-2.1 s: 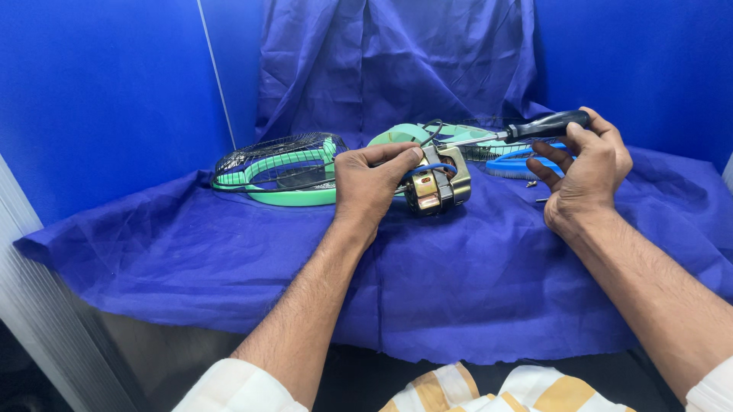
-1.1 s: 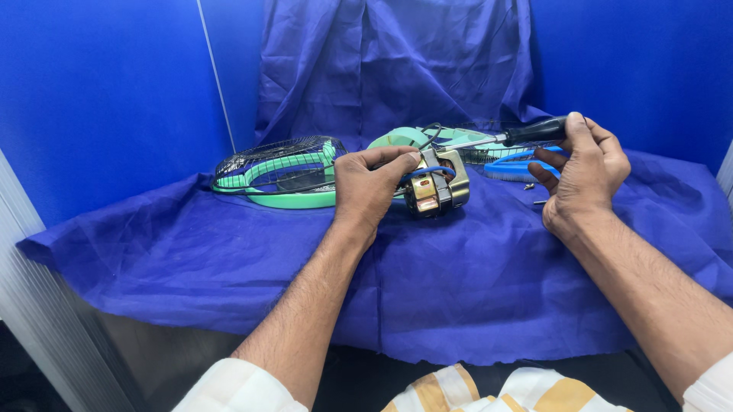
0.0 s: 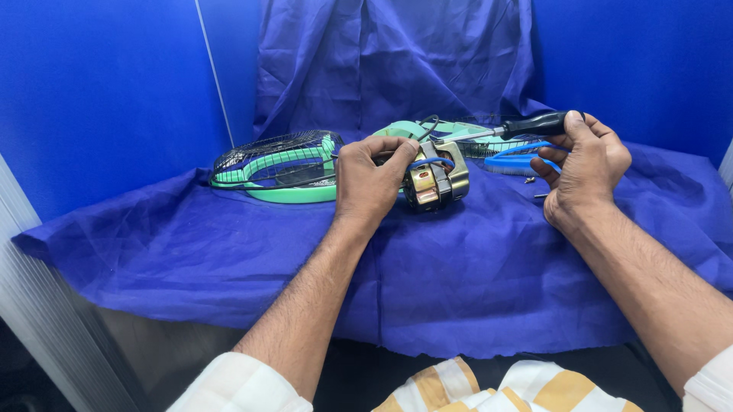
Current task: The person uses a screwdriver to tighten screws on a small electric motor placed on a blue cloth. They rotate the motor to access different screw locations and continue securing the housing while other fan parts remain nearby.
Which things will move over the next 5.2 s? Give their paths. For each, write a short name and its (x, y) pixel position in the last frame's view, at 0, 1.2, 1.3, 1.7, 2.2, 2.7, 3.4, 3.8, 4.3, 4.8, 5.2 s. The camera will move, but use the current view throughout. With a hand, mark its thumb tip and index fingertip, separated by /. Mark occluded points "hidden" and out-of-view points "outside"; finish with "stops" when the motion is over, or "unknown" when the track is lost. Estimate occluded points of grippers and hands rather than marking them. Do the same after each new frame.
brass-colored electric motor: (435, 175) (438, 176) (437, 176) (438, 176) (438, 176) (437, 176) (437, 175) (438, 175) (434, 169) (421, 169) (419, 170)
black-handled screwdriver: (511, 129) (513, 128) (513, 128) (513, 128) (515, 128) (515, 130) (515, 130) (513, 128) (524, 127) (527, 130) (550, 110)
left hand: (413, 144)/(410, 145) (418, 149)/(416, 145) (418, 148)/(417, 146) (417, 148)/(417, 145) (418, 149)/(417, 145) (417, 148)/(416, 145) (417, 150)/(415, 146) (428, 158)/(420, 147) (436, 191)/(410, 139) (417, 158)/(392, 133) (409, 158)/(386, 135)
right hand: (575, 114)/(573, 116) (577, 110)/(584, 115) (574, 120)/(581, 111) (577, 110)/(587, 115) (576, 108)/(589, 102) (576, 108)/(580, 109) (580, 104)/(581, 114) (566, 115)/(567, 113) (579, 116)/(583, 116) (583, 117)/(594, 116) (610, 95)/(618, 95)

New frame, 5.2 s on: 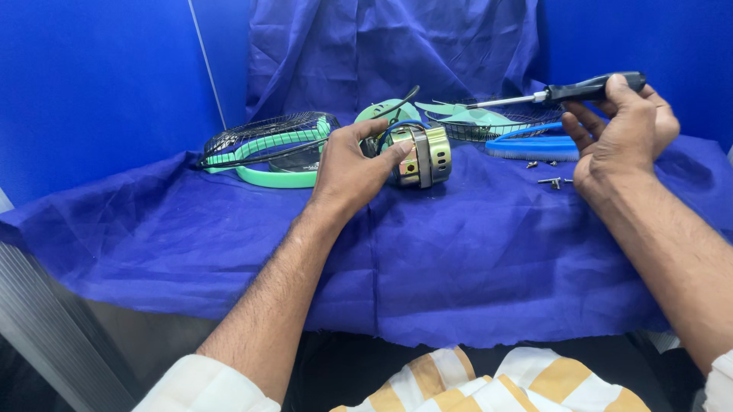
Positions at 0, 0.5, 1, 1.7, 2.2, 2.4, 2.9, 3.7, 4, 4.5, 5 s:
black-handled screwdriver: (555, 94) (618, 111) (616, 111) (593, 107) (592, 107) (593, 108) (588, 111) (585, 114) (589, 114) (638, 131) (645, 117)
long metal bolt: (546, 181) (546, 181) (546, 181) (546, 181) (546, 181) (546, 181) (546, 181) (546, 181) (546, 181) (546, 181) (551, 163)
short metal screw: (531, 165) (531, 165) (531, 165) (503, 133) (525, 164) (539, 183) stops
left hand: (409, 144)/(385, 121) (409, 142)/(381, 125) (408, 140)/(379, 128) (501, 124)/(494, 84) (492, 121)/(500, 109) (477, 111)/(479, 89) (392, 121)/(385, 101) (423, 144)/(416, 128) (417, 144)/(414, 130) (408, 135)/(417, 126) (409, 141)/(413, 130)
right hand: (618, 78)/(627, 78) (656, 95)/(711, 67) (649, 97)/(702, 66) (653, 84)/(671, 83) (654, 88)/(670, 89) (656, 92)/(673, 93) (649, 88)/(660, 87) (643, 88)/(650, 89) (650, 88)/(664, 85) (701, 97)/(699, 94) (722, 85)/(705, 88)

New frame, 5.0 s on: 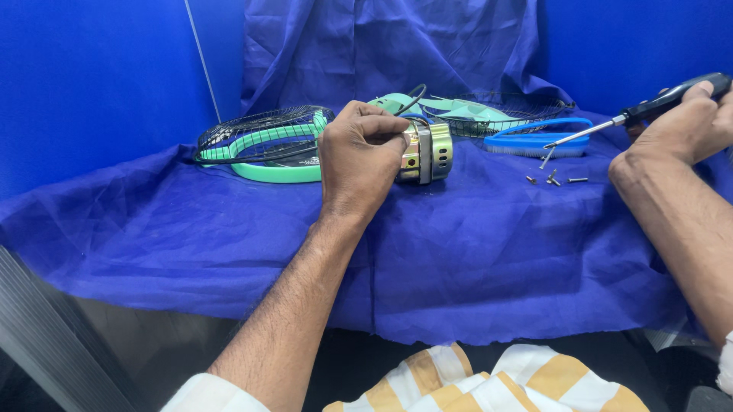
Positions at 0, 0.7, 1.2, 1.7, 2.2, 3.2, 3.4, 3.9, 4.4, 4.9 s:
black-handled screwdriver: (638, 113) (541, 96) (526, 94) (525, 98) (523, 99) (530, 107) (533, 110) (530, 114) (526, 119) (516, 116)
long metal bolt: (547, 158) (466, 120) (448, 96) (446, 101) (445, 116) (440, 123) (444, 125) (443, 128) (440, 135) hidden
left hand: (405, 135)/(408, 124) (461, 117)/(451, 91) (445, 110)/(438, 95) (432, 108)/(428, 97) (430, 117)/(428, 106) (397, 139)/(391, 123) (403, 137)/(400, 123) (411, 142)/(406, 127) (413, 144)/(407, 133) (405, 142)/(397, 129)
right hand: (714, 81)/(697, 84) (599, 79)/(590, 85) (581, 83)/(572, 90) (580, 84)/(572, 94) (579, 72)/(571, 78) (571, 91)/(573, 96) (573, 93)/(578, 96) (571, 95)/(572, 99) (564, 102)/(567, 104) (551, 99)/(555, 103)

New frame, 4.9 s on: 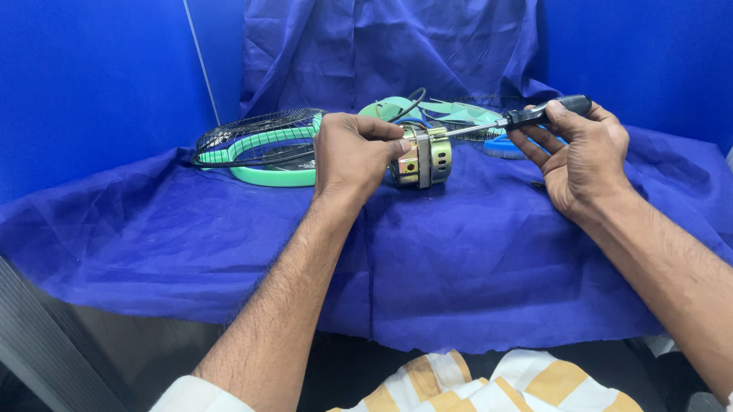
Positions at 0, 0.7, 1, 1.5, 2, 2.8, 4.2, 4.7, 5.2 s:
right hand: (553, 102)/(556, 106) (550, 103)/(556, 104) (549, 103)/(555, 104) (551, 103)/(558, 104) (550, 105)/(556, 106) (564, 111)/(566, 96) (572, 115)/(571, 99) (574, 108)/(571, 95) (573, 105)/(575, 98)

